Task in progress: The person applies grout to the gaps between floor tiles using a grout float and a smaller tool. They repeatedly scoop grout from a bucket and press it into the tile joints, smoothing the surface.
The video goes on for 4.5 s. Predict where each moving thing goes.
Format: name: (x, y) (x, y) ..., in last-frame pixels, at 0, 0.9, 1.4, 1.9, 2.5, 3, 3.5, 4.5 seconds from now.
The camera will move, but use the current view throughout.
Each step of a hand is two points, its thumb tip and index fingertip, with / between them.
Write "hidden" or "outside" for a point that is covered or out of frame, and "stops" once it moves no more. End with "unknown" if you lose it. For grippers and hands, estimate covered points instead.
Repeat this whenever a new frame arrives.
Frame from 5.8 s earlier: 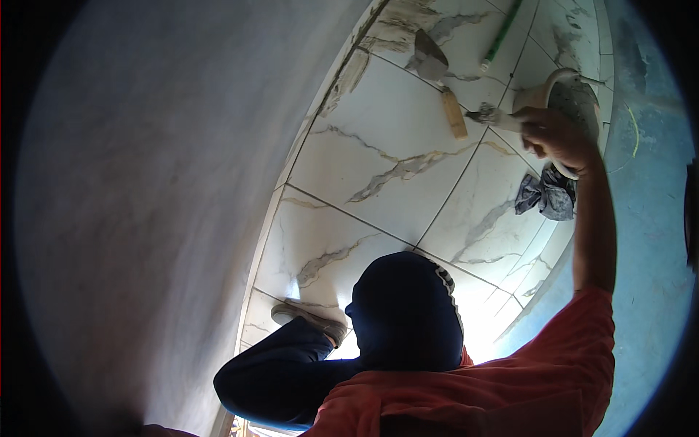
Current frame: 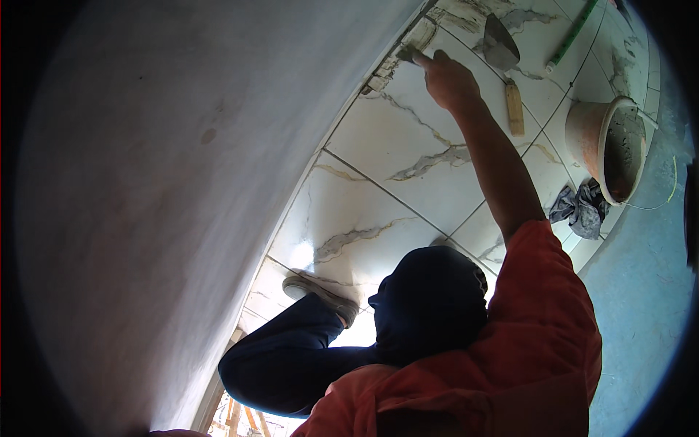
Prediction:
small putty knife: (415, 57) (427, 39) (438, 45) (439, 98) (382, 170) (366, 162) (365, 167) (343, 157)
pointed trowel with wooden handle: (506, 70) (506, 70) (506, 70) (506, 70) (506, 70) (507, 66) (432, 151) (436, 136)
right hand: (432, 69)/(417, 54) (438, 49)/(428, 38) (448, 58)/(441, 51) (445, 101)/(434, 97) (399, 173)/(393, 175) (506, 84)/(517, 80) (463, 163)/(456, 148) (466, 134)/(462, 123)

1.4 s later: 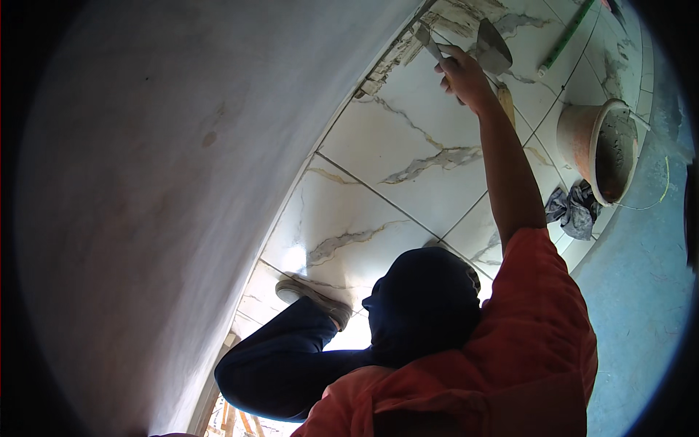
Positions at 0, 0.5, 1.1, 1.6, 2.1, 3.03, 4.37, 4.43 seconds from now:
small putty knife: (434, 49) (433, 102) (377, 174) (361, 166) (360, 170) (339, 160) (356, 105) (355, 104)
pointed trowel with wooden handle: (498, 72) (498, 72) (498, 72) (502, 70) (427, 155) (430, 140) (407, 92) (406, 91)
right hand: (443, 62)/(436, 56) (439, 105)/(428, 102) (393, 176)/(388, 178) (500, 89)/(511, 84) (456, 166)/(450, 152) (460, 137)/(457, 127) (428, 78)/(423, 76) (425, 77)/(420, 74)

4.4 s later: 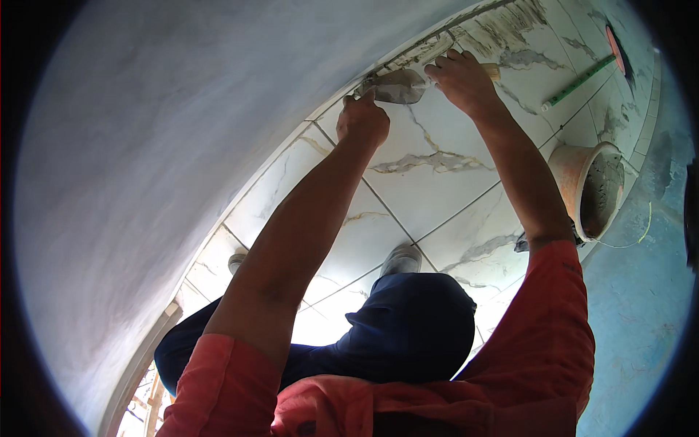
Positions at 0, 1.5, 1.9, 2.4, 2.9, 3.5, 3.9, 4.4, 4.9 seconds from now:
small putty knife: (362, 92) (351, 112) (342, 129) (339, 132) (337, 136) (346, 146) (364, 137) (371, 131) (349, 133)
pointed trowel with wooden handle: (419, 84) (442, 77) (425, 88) (434, 80) (437, 80) (542, 182) (593, 242) (600, 230) (595, 174)
left hand: (368, 118)/(370, 99) (347, 128)/(346, 115) (336, 146)/(337, 130) (334, 148)/(335, 132) (328, 155)/(330, 138) (327, 165)/(335, 150) (343, 158)/(352, 138) (345, 158)/(355, 134) (329, 159)/(338, 136)
right hand: (439, 79)/(435, 75) (466, 76)/(460, 62) (448, 87)/(442, 72) (457, 81)/(451, 66) (458, 73)/(455, 71) (542, 209)/(558, 197) (586, 262)/(596, 258) (599, 240)/(592, 232) (594, 199)/(594, 185)

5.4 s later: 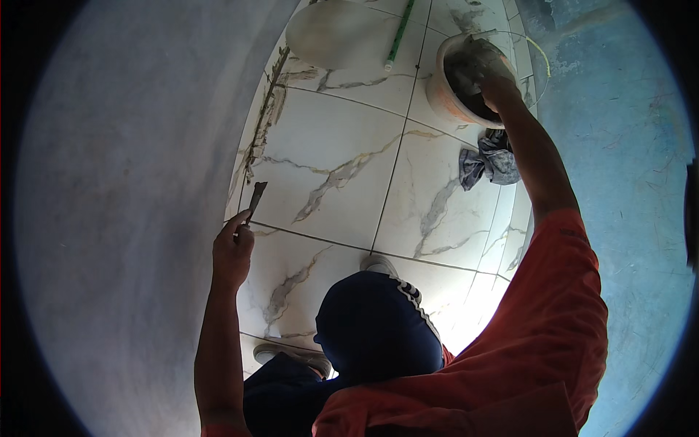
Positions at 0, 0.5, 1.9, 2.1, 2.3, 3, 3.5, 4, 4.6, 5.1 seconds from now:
small putty knife: (252, 205) (249, 207) (255, 191) (255, 185) (255, 183) (251, 198) (250, 219) (257, 233) (263, 259) (262, 272)
pointed trowel with wooden handle: (473, 74) (496, 86) (287, 175) (291, 169) (290, 167) (288, 171) (288, 162) (286, 198) (278, 208) (279, 200)
left hand: (247, 232)/(247, 214) (244, 234)/(244, 216) (266, 204)/(260, 195) (265, 197)/(261, 192) (263, 199)/(259, 195) (261, 210)/(256, 205) (259, 232)/(252, 223) (261, 250)/(257, 237) (263, 275)/(262, 262) (260, 289)/(260, 275)
right hand: (492, 92)/(479, 81) (513, 113)/(504, 94) (313, 176)/(296, 173) (318, 168)/(301, 166) (315, 166)/(298, 164) (313, 165)/(298, 165) (316, 167)/(297, 161) (315, 203)/(297, 194) (301, 221)/(288, 205) (299, 218)/(287, 200)

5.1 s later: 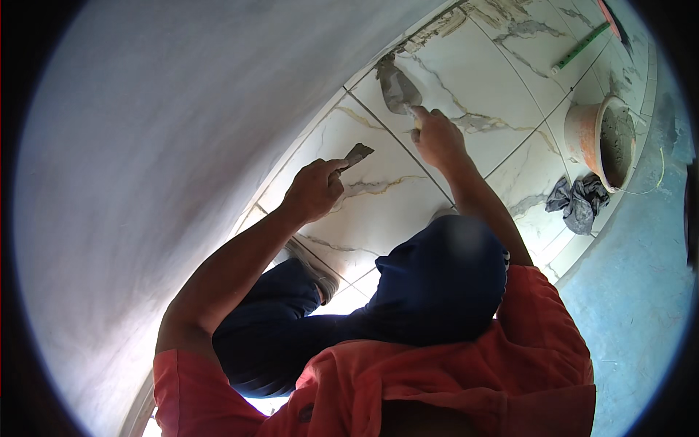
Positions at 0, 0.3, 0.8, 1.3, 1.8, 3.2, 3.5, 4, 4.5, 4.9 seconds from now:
small putty knife: (347, 162) (334, 168) (320, 180) (308, 185) (307, 182) (308, 178) (326, 151) (366, 97) (365, 90) (360, 95)
pointed trowel with wooden handle: (406, 103) (405, 109) (400, 105) (415, 98) (395, 115) (397, 113) (396, 112) (402, 113) (420, 120) (408, 105)
left hand: (335, 178)/(341, 163) (322, 185)/(327, 171) (303, 197)/(311, 182) (291, 204)/(300, 189) (291, 199)/(300, 187) (292, 196)/(301, 183) (319, 172)/(324, 156) (367, 122)/(366, 104) (375, 105)/(368, 97) (363, 113)/(359, 106)
right hand: (417, 132)/(414, 108) (418, 138)/(414, 113) (413, 133)/(411, 111) (423, 125)/(422, 102) (413, 144)/(409, 121) (416, 140)/(409, 120) (414, 140)/(406, 119) (422, 140)/(412, 121) (440, 154)/(430, 129) (428, 133)/(419, 112)

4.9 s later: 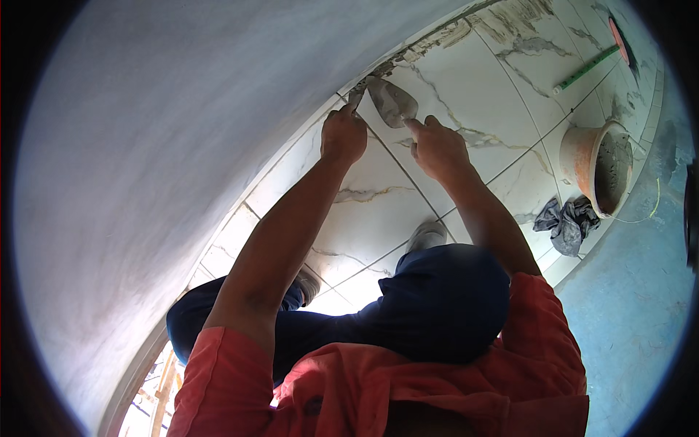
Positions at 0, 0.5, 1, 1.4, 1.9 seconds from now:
small putty knife: (354, 101) (353, 113) (363, 111) (378, 103) (365, 93)
pointed trowel with wooden handle: (402, 115) (409, 116) (418, 104) (443, 116) (447, 119)
left hand: (356, 120)/(352, 111) (353, 129)/(349, 120) (364, 128)/(360, 117) (386, 119)/(379, 104) (375, 105)/(371, 95)
right hand: (419, 145)/(412, 122) (427, 145)/(419, 124) (433, 138)/(430, 114) (451, 151)/(452, 124) (456, 153)/(458, 128)

